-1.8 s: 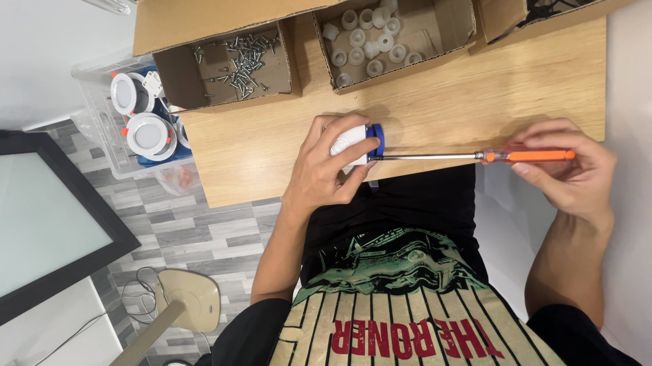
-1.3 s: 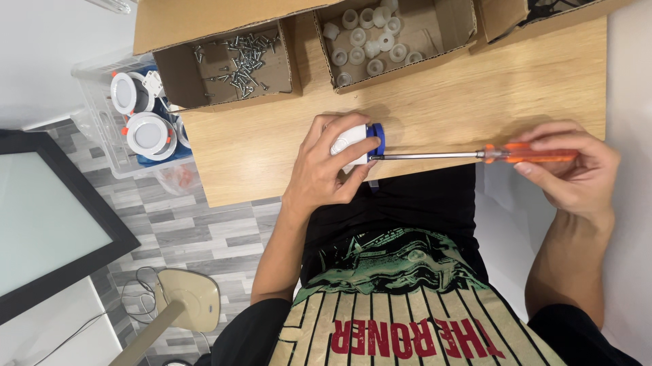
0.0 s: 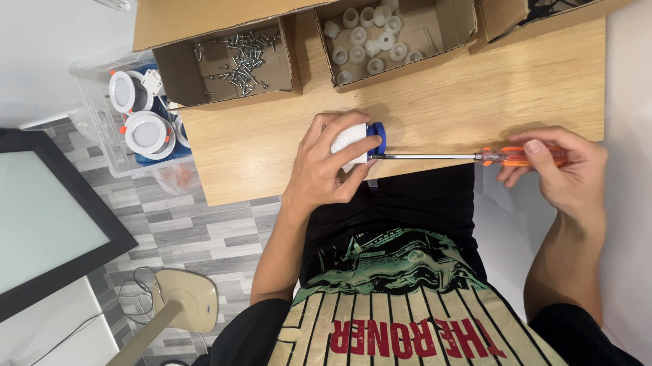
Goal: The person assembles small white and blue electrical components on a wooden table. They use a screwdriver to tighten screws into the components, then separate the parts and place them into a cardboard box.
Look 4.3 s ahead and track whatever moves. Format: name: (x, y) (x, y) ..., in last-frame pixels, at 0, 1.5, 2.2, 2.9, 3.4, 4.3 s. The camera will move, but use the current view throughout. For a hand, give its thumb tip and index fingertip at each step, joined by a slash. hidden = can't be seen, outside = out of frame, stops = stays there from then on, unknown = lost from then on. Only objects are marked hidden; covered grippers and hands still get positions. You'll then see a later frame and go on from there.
orange-handled screwdriver: (477, 157) (479, 155) (478, 157) (488, 159) (498, 162) (493, 148)
left hand: (372, 154)/(378, 142) (372, 155)/(378, 141) (369, 158)/(376, 140) (375, 154)/(377, 140) (347, 154)/(345, 151) (379, 155)/(368, 117)
right hand: (523, 148)/(512, 140) (513, 167)/(529, 146) (522, 156)/(519, 141) (524, 168)/(533, 152) (539, 174)/(547, 157) (552, 161)/(560, 146)

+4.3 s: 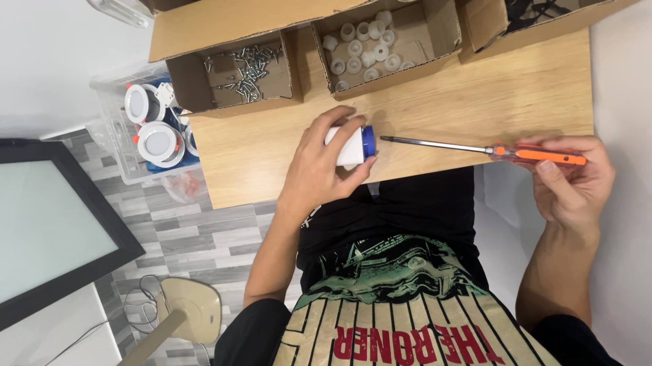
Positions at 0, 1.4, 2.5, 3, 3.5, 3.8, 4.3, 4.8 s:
orange-handled screwdriver: (487, 149) (468, 154) stops
left hand: (373, 154)/(363, 118) (370, 151)/(370, 138) stops
right hand: (544, 161)/(551, 146) (522, 151)/(516, 145) (499, 168)/(509, 157) (496, 166)/(506, 156) (499, 162)/(507, 152) (504, 156)/(501, 146) (496, 173)/(506, 145) (497, 170)/(510, 144)

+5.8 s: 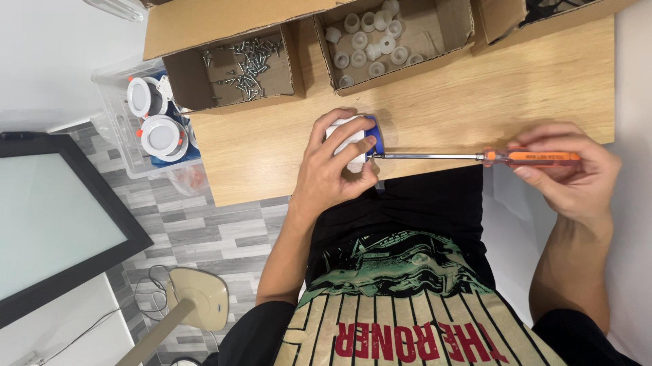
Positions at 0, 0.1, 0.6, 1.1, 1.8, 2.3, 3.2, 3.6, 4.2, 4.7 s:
orange-handled screwdriver: (479, 157) (478, 158) (479, 156) (491, 157) (492, 125) (473, 114) stops
white plastic housing: (348, 141) (348, 141) (348, 142) (349, 142) (350, 143) (351, 143) (328, 144) (314, 138) stops
blue and black socket insert: (374, 136) (374, 136) (375, 137) (374, 138) (376, 142) (377, 141) (380, 149) (395, 179) (390, 194) (342, 190)
small silver screw: (371, 156) (371, 156) (372, 156) (376, 155) (259, 90) hidden hidden hidden hidden hidden
left hand: (366, 155)/(371, 144) (367, 155)/(370, 144) (368, 154)/(371, 144) (378, 153)/(374, 146) (261, 90)/(253, 102) (376, 171)/(364, 122) (342, 168)/(332, 124) (353, 197)/(343, 166) (364, 190)/(396, 175) (328, 204)/(342, 167)
right hand: (518, 170)/(533, 146) (529, 148)/(520, 142) (521, 159)/(520, 146) (525, 175)/(542, 161) (520, 137)/(536, 131) (499, 123)/(505, 118) (378, 168)/(377, 118) (389, 201)/(392, 151) (402, 191)/(397, 190) (609, 129)/(589, 135)

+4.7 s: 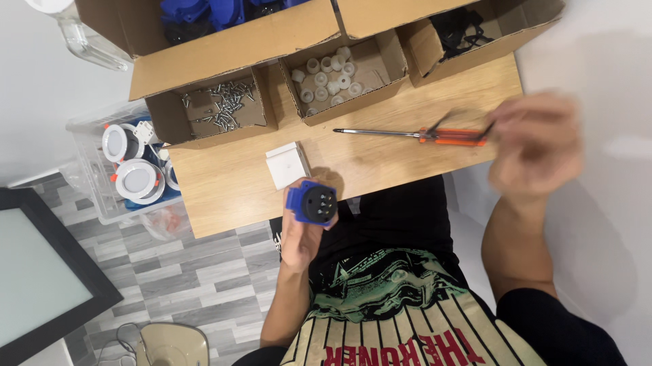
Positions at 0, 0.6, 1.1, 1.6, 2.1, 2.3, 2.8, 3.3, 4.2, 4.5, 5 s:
orange-handled screwdriver: (415, 134) (407, 134) (407, 158) (383, 214) (381, 206) (383, 218) (373, 216) (370, 218) (368, 220) (372, 233) (364, 223)
blue and black socket insert: (313, 203) (318, 193) (322, 189) (329, 189) (334, 190) (335, 191) (323, 193) stops
left hand: (301, 217)/(312, 185) (327, 225)/(307, 176) (342, 208)/(321, 168) (354, 188)/(335, 165) (351, 183)/(340, 169) (353, 185)/(344, 170) (347, 188)/(331, 174) (345, 189)/(332, 174) (345, 187)/(332, 174) (347, 188)/(332, 176) (344, 189)/(329, 178)
right hand: (508, 131)/(498, 137) (401, 133)/(401, 117) (408, 163)/(398, 151) (395, 225)/(378, 208) (395, 216)/(375, 202) (394, 226)/(373, 209) (385, 226)/(366, 212) (383, 229)/(363, 212) (380, 229)/(360, 216) (380, 242)/(358, 222) (375, 234)/(355, 218)

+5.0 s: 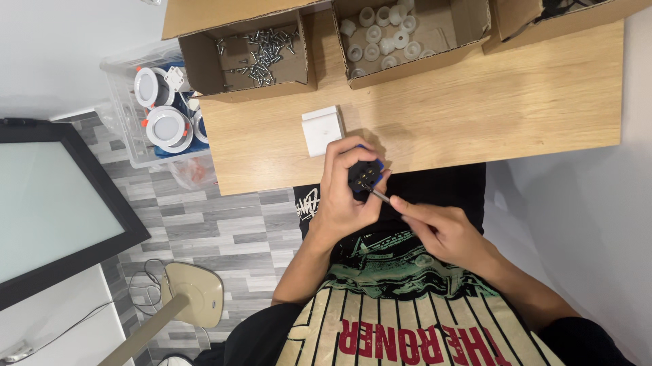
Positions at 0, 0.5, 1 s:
orange-handled screwdriver: (399, 205) (419, 206) (464, 125)
blue and black socket insert: (365, 176) (349, 181) (343, 198)
left hand: (387, 169)/(373, 156) (373, 178)/(355, 161) (361, 223)/(346, 179)
right hand: (410, 219)/(391, 199) (433, 218)/(409, 192) (469, 122)/(439, 123)

